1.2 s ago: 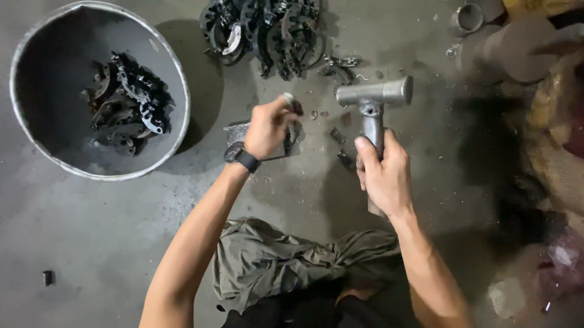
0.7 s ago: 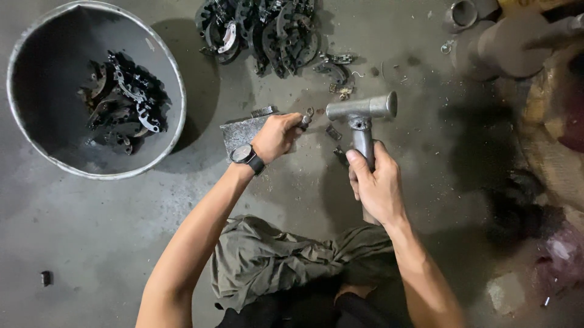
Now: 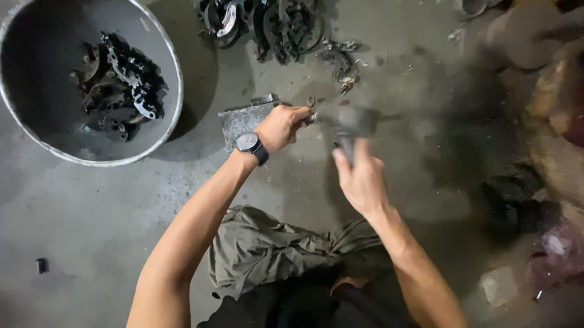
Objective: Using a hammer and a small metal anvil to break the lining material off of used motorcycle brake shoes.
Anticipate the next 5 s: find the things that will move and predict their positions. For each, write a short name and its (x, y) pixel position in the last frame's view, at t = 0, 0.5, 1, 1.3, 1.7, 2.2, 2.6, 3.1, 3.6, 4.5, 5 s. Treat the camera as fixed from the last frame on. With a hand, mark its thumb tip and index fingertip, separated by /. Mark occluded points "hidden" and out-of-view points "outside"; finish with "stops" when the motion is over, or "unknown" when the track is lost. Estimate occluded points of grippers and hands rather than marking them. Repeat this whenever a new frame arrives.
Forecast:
steel hammer: (348, 141) (363, 132) (384, 127) (383, 124) (383, 122) (384, 123) (382, 126) (376, 129) (377, 128) (381, 122) (383, 114)
steel chisel: (308, 119) (295, 117) (299, 150) stops
curved worn brake shoe: hidden hidden (283, 114) (294, 127) (304, 135) (149, 120) hidden hidden hidden hidden hidden
curved dark gray brake shoe: (339, 62) (339, 62) (339, 62) (339, 62) (339, 62) (339, 62) (339, 62) (339, 62) (325, 78) (198, 95) (39, 116)
left hand: (300, 127)/(306, 118) (299, 123)/(294, 117) (288, 137)/(283, 131) (297, 131)/(295, 124) (296, 150)/(302, 140) (155, 132)/(146, 114) (250, 100)/(246, 83) (311, 70)/(311, 60) (314, 89)/(308, 88) (202, 109)/(213, 119) (64, 132)/(57, 139)
right hand: (342, 151)/(352, 146) (353, 144)/(359, 153) (374, 133)/(381, 141) (372, 132)/(383, 136) (372, 129)/(384, 135) (373, 133)/(385, 137) (372, 135)/(385, 139) (368, 137)/(380, 143) (368, 136)/(380, 141) (372, 132)/(386, 135) (375, 124)/(392, 127)

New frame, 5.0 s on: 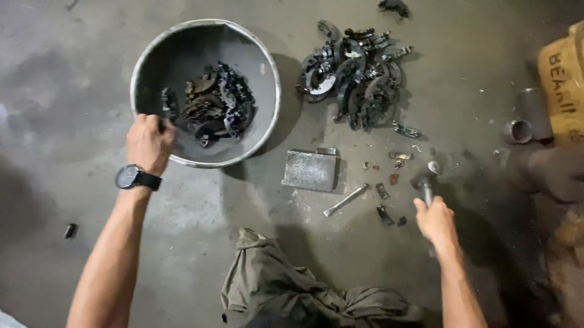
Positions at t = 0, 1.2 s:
curved dark gray brake shoe: (169, 107) (251, 73)
left hand: (172, 123)/(163, 126) (247, 91)/(242, 82)

